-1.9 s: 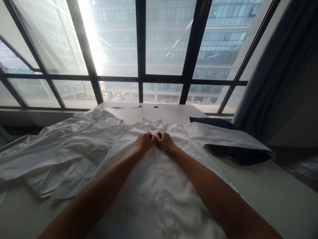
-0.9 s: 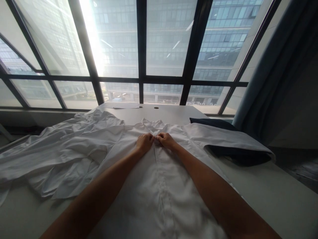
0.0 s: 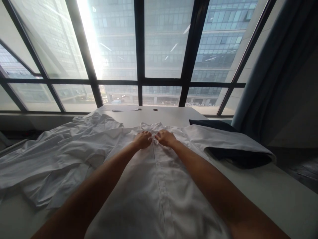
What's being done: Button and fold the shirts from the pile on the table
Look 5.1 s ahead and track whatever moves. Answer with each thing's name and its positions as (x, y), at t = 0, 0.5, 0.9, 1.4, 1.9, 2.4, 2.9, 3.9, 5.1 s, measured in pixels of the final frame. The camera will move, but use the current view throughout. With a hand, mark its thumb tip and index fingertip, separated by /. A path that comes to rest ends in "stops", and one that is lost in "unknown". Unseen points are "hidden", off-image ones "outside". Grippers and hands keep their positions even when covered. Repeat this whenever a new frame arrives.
left hand: (152, 140)/(152, 137) (151, 138)/(149, 133) (151, 137)/(151, 133) (146, 133)/(145, 130) (149, 133)/(148, 130) (143, 124)/(143, 123) (142, 119)/(142, 116) (145, 134)/(142, 129) (144, 128)/(144, 129)
right hand: (154, 138)/(156, 135) (157, 137)/(159, 132) (156, 139)/(152, 137) (157, 136)/(156, 129) (156, 137)/(155, 133) (156, 136)/(156, 133) (157, 136)/(157, 132) (156, 133)/(157, 129) (152, 133)/(151, 126)

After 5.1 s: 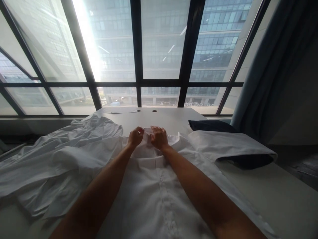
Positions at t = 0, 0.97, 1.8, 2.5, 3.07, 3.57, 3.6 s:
left hand: (143, 130)/(143, 131) (140, 132)/(143, 130) (144, 133)/(143, 134) (140, 132)/(140, 129) (147, 140)/(145, 135) stops
right hand: (151, 135)/(150, 127) (162, 132)/(161, 127) (163, 133)/(162, 133) (166, 130)/(166, 127) (157, 140)/(157, 135) (159, 138)/(162, 132) (160, 139)/(163, 133)

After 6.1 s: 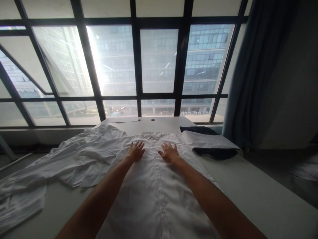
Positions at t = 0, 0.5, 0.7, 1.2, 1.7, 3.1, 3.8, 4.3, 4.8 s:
left hand: (146, 150)/(146, 145) (148, 173)/(146, 163) (145, 179)/(145, 168) (151, 193)/(154, 178) (151, 187)/(155, 182) (156, 175)/(159, 176) (157, 176)/(158, 177) (154, 175)/(156, 173) (155, 176)/(155, 170)
right hand: (159, 151)/(162, 145) (164, 168)/(167, 159) (168, 172)/(169, 161) (164, 188)/(163, 172) (156, 182)/(161, 183) (161, 176)/(163, 182) (162, 179)/(159, 179) (156, 178)/(159, 182) (158, 179)/(159, 181)

